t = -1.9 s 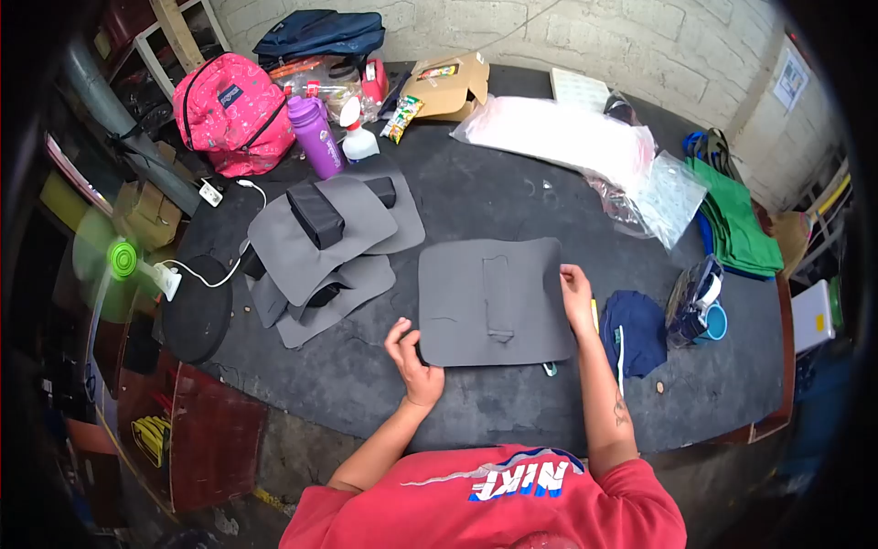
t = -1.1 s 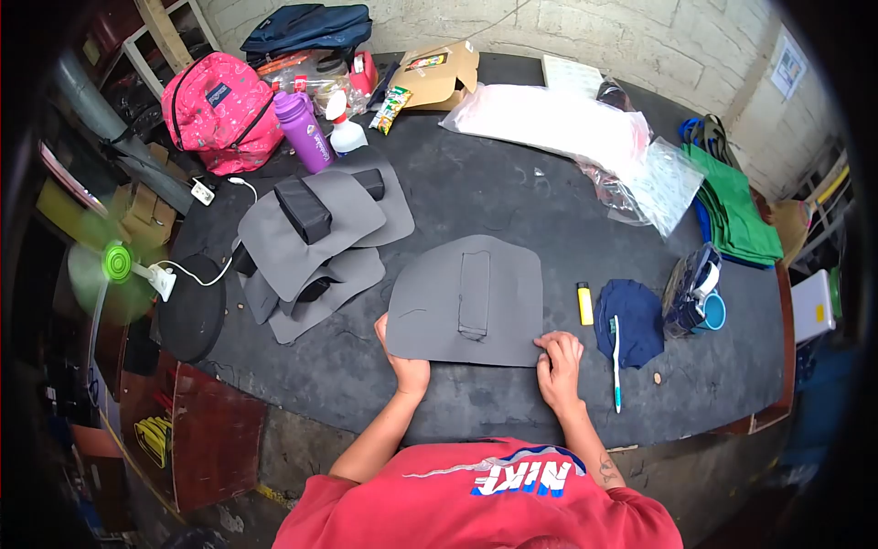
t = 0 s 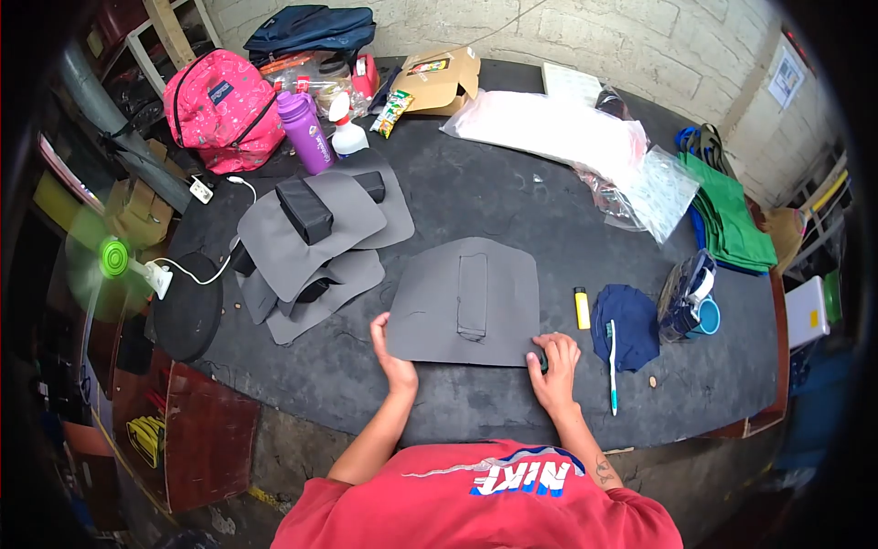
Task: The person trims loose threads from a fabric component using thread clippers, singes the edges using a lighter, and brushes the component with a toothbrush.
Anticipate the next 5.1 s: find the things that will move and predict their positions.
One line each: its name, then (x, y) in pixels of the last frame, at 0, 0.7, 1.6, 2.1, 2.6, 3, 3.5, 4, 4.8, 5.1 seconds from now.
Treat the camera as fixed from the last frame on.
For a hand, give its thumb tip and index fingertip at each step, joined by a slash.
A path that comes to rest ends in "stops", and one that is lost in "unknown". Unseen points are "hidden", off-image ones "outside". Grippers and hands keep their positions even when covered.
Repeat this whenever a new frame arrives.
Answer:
green-handled thread clippers: (543, 361) (546, 322) (546, 327) (505, 340) (488, 335) (485, 343) (543, 331) (491, 349) (476, 342) (484, 361)
left hand: (393, 326)/(394, 313) (385, 312)/(376, 293) (468, 332)/(468, 328) (466, 328)/(466, 323) (456, 327)/(458, 324) (432, 321)/(432, 316) (397, 315)/(384, 301) (441, 327)/(440, 322) (448, 344)/(443, 342) (384, 312)/(394, 316)
right hand: (533, 360)/(538, 343) (546, 348)/(563, 327) (543, 334)/(554, 323) (503, 343)/(516, 336) (489, 342)/(501, 334) (494, 351)/(503, 337) (534, 333)/(534, 323) (487, 370)/(496, 335) (486, 348)/(487, 333) (502, 353)/(487, 324)

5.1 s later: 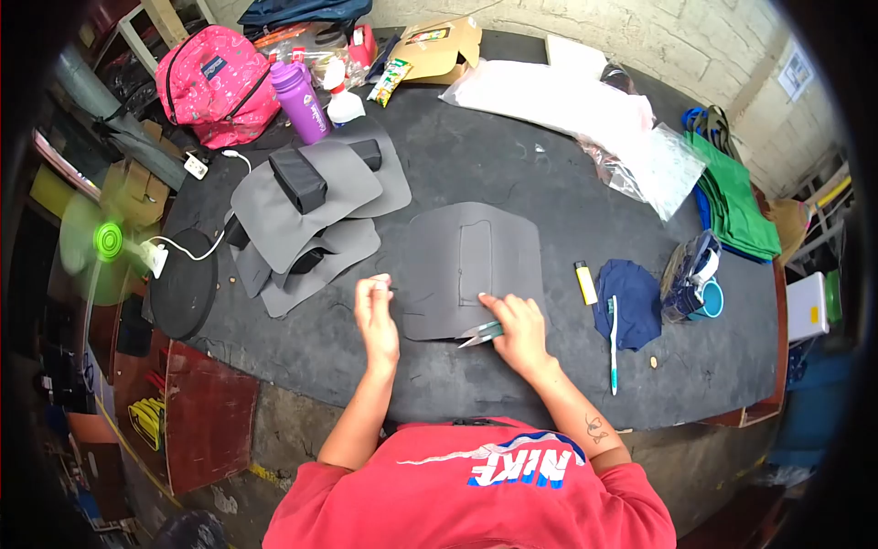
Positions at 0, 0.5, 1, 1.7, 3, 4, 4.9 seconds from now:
grey fabric panel with black padded block: (473, 270) (469, 297) (476, 306) (476, 306) (476, 306) (476, 306) (483, 298)
green-handled thread clippers: (481, 334) (540, 292) (576, 296) (449, 338) (430, 335) (495, 335) (477, 314)
left hand: (378, 282)/(388, 286) (397, 269)/(383, 248) (408, 283)/(408, 269) (432, 199)/(432, 202) (432, 204)/(429, 204) (453, 327)/(452, 321) (449, 307)/(454, 315)
right hand: (500, 326)/(484, 295) (524, 301)/(519, 301) (565, 302)/(553, 300) (439, 338)/(414, 356) (414, 325)/(403, 349) (492, 340)/(500, 321) (481, 323)/(478, 309)

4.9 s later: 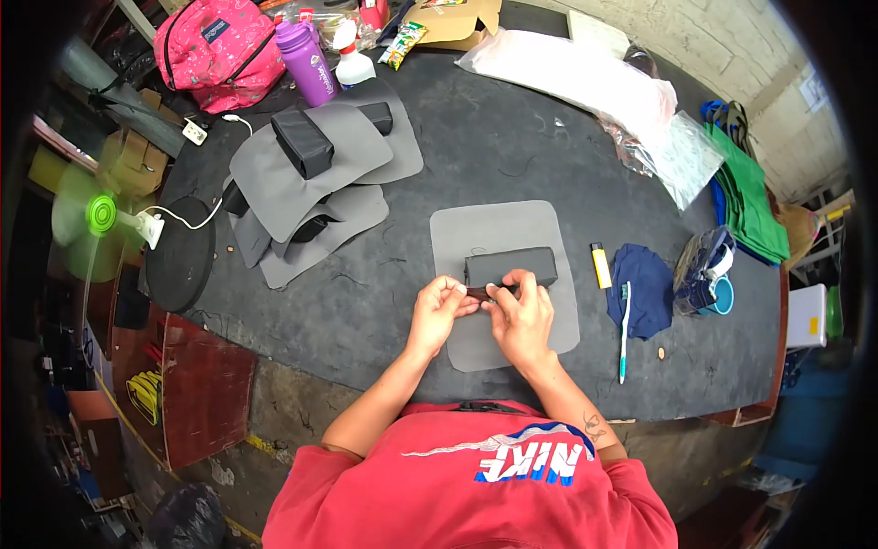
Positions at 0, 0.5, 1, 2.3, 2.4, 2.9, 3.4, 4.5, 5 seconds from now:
grey fabric panel with black padded block: (505, 279) (508, 283) (510, 285) (513, 249) (514, 249) (515, 221) (516, 224) (493, 280) (513, 278)
green-handled thread clippers: (491, 292) (518, 267) (495, 274) (528, 268) (525, 269) (566, 256) (539, 233) (557, 261) (566, 259)
left hand: (461, 284)/(466, 292) (436, 269)/(451, 244) (474, 251)/(467, 258) (495, 241)/(499, 231) (502, 249)/(502, 244) (507, 219)/(510, 228) (515, 221)/(515, 228) (387, 258)/(379, 233) (463, 277)/(464, 273)
right hand: (495, 302)/(493, 288) (509, 276)/(522, 259) (496, 272)/(509, 272) (507, 276)/(530, 239) (508, 277)/(531, 243) (561, 271)/(574, 243) (548, 249)/(551, 243) (536, 267)/(552, 257) (545, 264)/(561, 251)

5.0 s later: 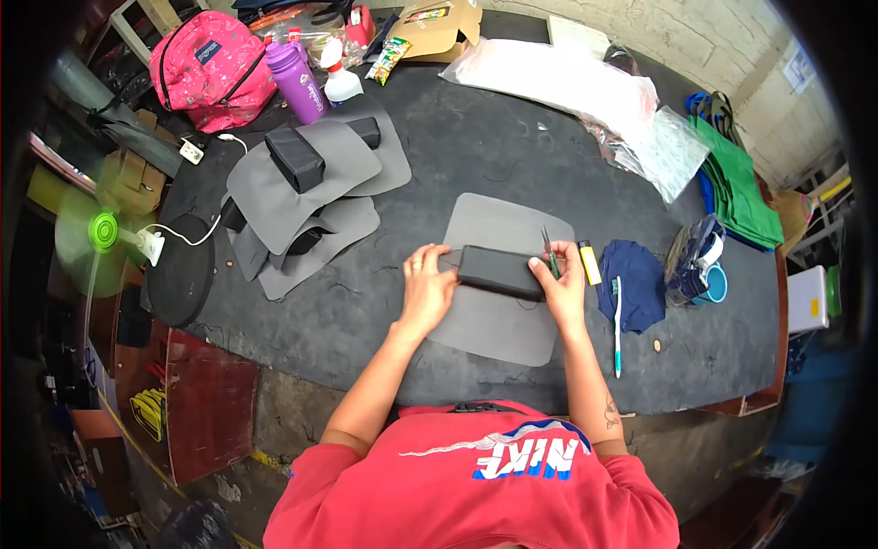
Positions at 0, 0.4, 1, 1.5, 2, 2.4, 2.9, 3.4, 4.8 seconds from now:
grey fabric panel with black padded block: (499, 277) (501, 277) (504, 290) (503, 286) (503, 286) (503, 283) (506, 276) (494, 273) (497, 238)
green-handled thread clippers: (551, 257) (552, 259) (496, 244) (485, 276) (481, 276) (488, 274) (486, 265) (522, 271) (495, 287)
left hand: (453, 281)/(454, 277) (454, 269)/(457, 249) (464, 271)/(464, 267) (454, 271)/(453, 272) (455, 270)/(454, 272) (453, 269)/(452, 272) (458, 267)/(457, 269) (434, 260)/(436, 263) (460, 263)/(459, 261)
right hand: (532, 263)/(547, 250) (531, 272)/(543, 249) (489, 258)/(504, 239) (486, 284)/(494, 270) (485, 281)/(489, 270) (490, 277)/(495, 267) (493, 278)/(492, 264) (506, 277)/(513, 261) (492, 293)/(498, 277)

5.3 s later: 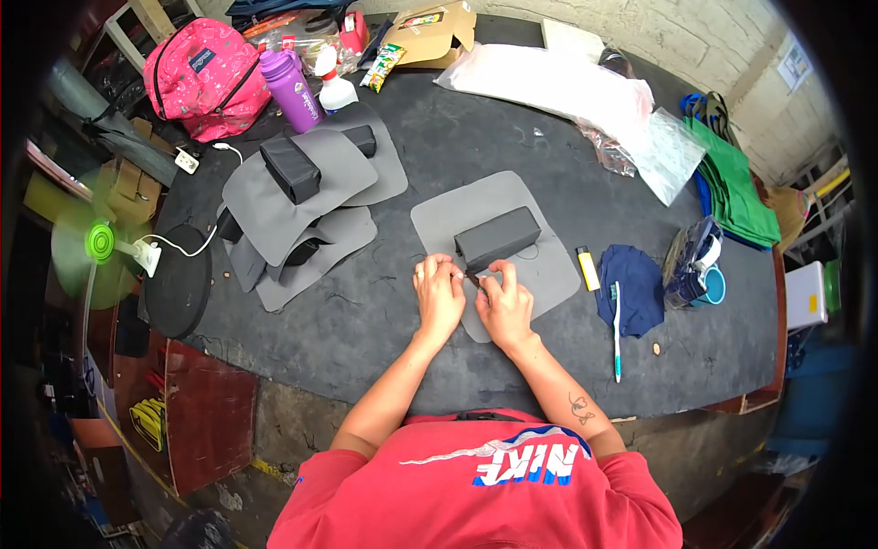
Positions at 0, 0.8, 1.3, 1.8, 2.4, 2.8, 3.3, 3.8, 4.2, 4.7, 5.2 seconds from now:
grey fabric panel with black padded block: (496, 247) (497, 247) (498, 249) (498, 250) (498, 250) (461, 279) (453, 273) stops
green-handled thread clippers: (481, 283) (485, 288) (483, 289) (532, 292) (555, 284) (546, 306) (517, 286) (506, 299) stops
right hand: (485, 294)/(485, 283) (487, 296)/(490, 285) (485, 298)/(489, 287) (529, 299)/(537, 282) (541, 286)/(552, 270) (533, 303)/(539, 290) (509, 294)/(511, 280) (505, 306)/(515, 294) (504, 299)/(512, 290) (502, 305)/(512, 297) (500, 302)/(510, 289)

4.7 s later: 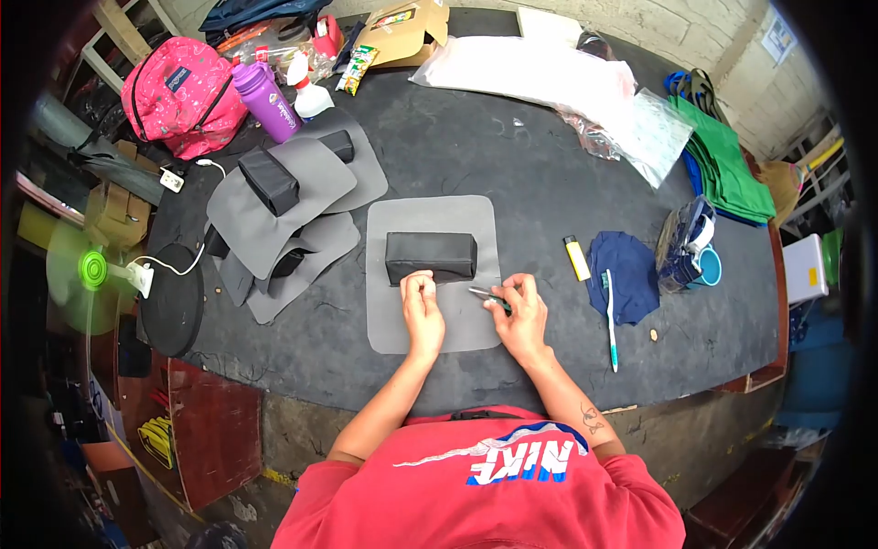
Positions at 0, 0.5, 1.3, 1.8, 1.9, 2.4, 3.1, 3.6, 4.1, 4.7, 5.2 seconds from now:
grey fabric panel with black padded block: (434, 268) (434, 268) (453, 258) (477, 259) (473, 259) (452, 268) (504, 262) (507, 260) (505, 261) (514, 250) (520, 256)
green-handled thread clippers: (491, 298) (496, 294) (558, 250) (531, 240) (518, 241) (488, 257) (541, 258) (528, 263) (517, 261) (559, 277) (544, 280)
left hand: (426, 282)/(432, 287) (386, 288)/(373, 285) (387, 252)/(386, 240) (403, 251)/(407, 237) (424, 263)/(418, 249) (437, 274)/(430, 264) (486, 265)/(484, 263) (498, 272)/(496, 267) (491, 276)/(488, 273) (491, 269)/(492, 269) (500, 277)/(499, 274)
right hand: (490, 302)/(499, 293) (486, 299)/(496, 285) (555, 240)/(528, 259) (491, 254)/(491, 234) (480, 255)/(482, 238) (457, 259)/(456, 255) (509, 265)/(513, 250) (515, 276)/(528, 254) (511, 271)/(522, 251) (542, 286)/(555, 260) (548, 294)/(550, 270)

